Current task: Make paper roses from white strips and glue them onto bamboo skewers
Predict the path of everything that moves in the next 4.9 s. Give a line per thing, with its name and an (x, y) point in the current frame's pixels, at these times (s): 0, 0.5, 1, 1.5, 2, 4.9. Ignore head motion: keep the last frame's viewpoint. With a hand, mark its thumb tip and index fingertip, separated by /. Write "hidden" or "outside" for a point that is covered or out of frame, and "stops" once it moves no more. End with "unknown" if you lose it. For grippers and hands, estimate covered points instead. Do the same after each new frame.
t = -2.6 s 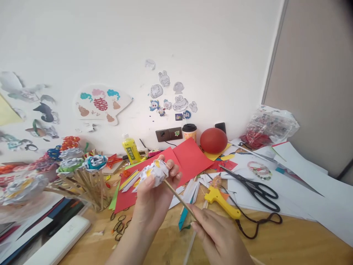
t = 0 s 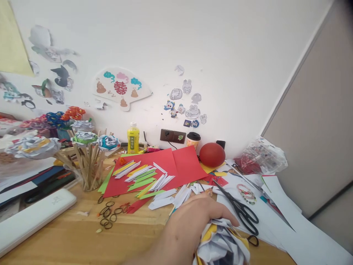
white and yellow paper rose: (222, 245) (226, 249) (190, 209) (183, 182) (182, 178) (232, 264)
left hand: (230, 256)/(239, 230) outside/(244, 234) (207, 239)/(210, 195) (198, 195)/(188, 156) (197, 187)/(190, 157) outside/(264, 248)

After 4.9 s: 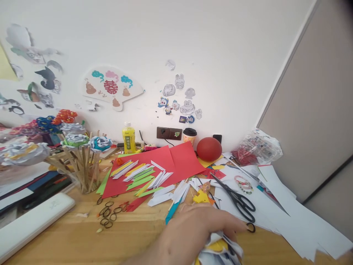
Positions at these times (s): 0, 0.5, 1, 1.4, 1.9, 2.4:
white and yellow paper rose: (220, 252) (214, 247) (178, 202) (172, 168) (169, 166) (164, 161)
bamboo skewer: hidden hidden hidden (188, 197) (187, 195) (183, 186)
left hand: (230, 254)/(249, 235) (218, 243)/(236, 225) (199, 211)/(197, 175) (179, 184)/(176, 147) (176, 168)/(169, 150) (173, 158)/(166, 146)

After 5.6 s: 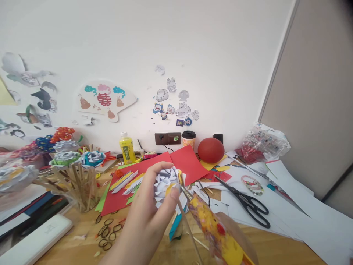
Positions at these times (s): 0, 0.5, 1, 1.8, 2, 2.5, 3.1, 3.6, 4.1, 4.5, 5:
white and yellow paper rose: (168, 187) (168, 187) (148, 174) (197, 209) (200, 213) (201, 215) (200, 220) (162, 222) (175, 201) (174, 195) (177, 197)
bamboo skewer: (190, 232) (190, 231) (170, 214) (205, 255) (209, 259) (210, 264) outside (202, 252) (188, 239) (211, 220) (232, 204)
yellow hot glue gun: hidden hidden (201, 230) hidden hidden hidden hidden hidden (219, 231) stops
left hand: (174, 182)/(170, 170) (174, 183)/(171, 170) (156, 174)/(151, 159) (202, 210)/(206, 193) (206, 217)/(213, 198) (210, 222)/(214, 197) (215, 250)/(208, 195) (176, 236)/(180, 190) (179, 213)/(182, 186) (172, 208)/(190, 195) (176, 200)/(186, 176)

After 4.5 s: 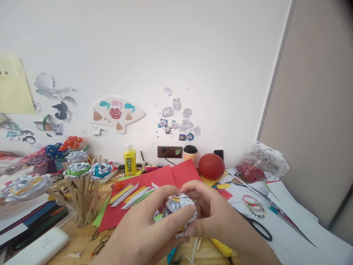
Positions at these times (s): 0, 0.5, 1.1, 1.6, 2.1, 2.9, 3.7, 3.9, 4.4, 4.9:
white and yellow paper rose: (180, 211) (183, 213) (186, 217) (185, 216) (180, 213) (171, 204) (161, 194) (161, 194) (167, 225) (172, 225)
bamboo skewer: (212, 237) (230, 224) (236, 230) (234, 230) (230, 229) (223, 226) (188, 204) (187, 206) hidden hidden
left hand: (176, 224)/(194, 212) (181, 216)/(191, 193) (180, 222)/(193, 205) (179, 230)/(195, 219) (178, 227)/(191, 211) (171, 222)/(179, 197) (166, 216)/(161, 163) (168, 211)/(165, 177) (190, 245)/(172, 175) (188, 246)/(181, 186)
right hand: (181, 238)/(179, 198) (174, 236)/(179, 200) (177, 250)/(183, 207) (185, 233)/(180, 199) (182, 222)/(178, 197) (189, 223)/(193, 229) (177, 204)/(178, 211) (177, 205)/(174, 210) (172, 217)/(170, 220) (170, 225)/(168, 221)

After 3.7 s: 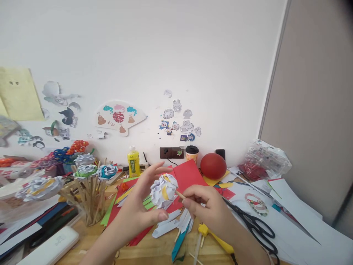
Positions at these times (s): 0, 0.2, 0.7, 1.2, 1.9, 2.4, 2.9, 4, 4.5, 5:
white and yellow paper rose: (164, 191) (164, 191) (170, 219) (175, 220) (179, 240) (189, 220) (190, 223) (186, 197) (195, 183) (197, 183)
bamboo skewer: (190, 202) (189, 204) hidden hidden hidden hidden (154, 239) (159, 213) (175, 204) (175, 206)
left hand: (169, 212)/(163, 163) (171, 207)/(167, 176) (192, 237)/(174, 174) (191, 239)/(182, 184) (191, 262)/(191, 188) (189, 241)/(190, 211) unknown
right hand: (179, 201)/(181, 208) (179, 202)/(177, 207) (175, 213)/(173, 216) (174, 221)/(172, 218) (182, 235)/(181, 241) (208, 198)/(212, 209) outside (201, 218)/(199, 184) (194, 193)/(189, 171) (202, 195)/(192, 166)

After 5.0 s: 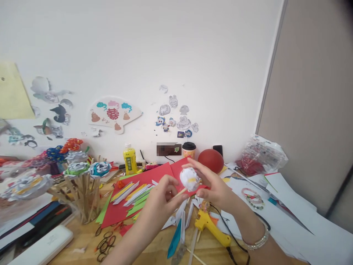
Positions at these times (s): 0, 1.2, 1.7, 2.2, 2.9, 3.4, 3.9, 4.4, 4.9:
white and yellow paper rose: (190, 179) (165, 161) (174, 167) (175, 167) (188, 180) (188, 180) (188, 183) (173, 190) (169, 189)
bamboo skewer: (168, 202) (156, 222) (167, 205) (167, 198) (171, 202) (172, 201) (170, 203) (166, 219) (159, 243)
left hand: (187, 191)/(179, 189) (164, 173)/(161, 187) (180, 183)/(172, 192) (179, 183)/(170, 192) (188, 190)/(182, 197) (184, 189)/(182, 191) (186, 194)/(180, 171) (189, 202)/(179, 183) (182, 203)/(175, 198)
right hand: (196, 190)/(186, 161) (200, 168)/(199, 166) (174, 187)/(173, 186) (203, 168)/(199, 178) (188, 185)/(182, 165) (188, 187)/(182, 168) (185, 197)/(180, 171) (195, 193)/(189, 192) (203, 189)/(198, 198)

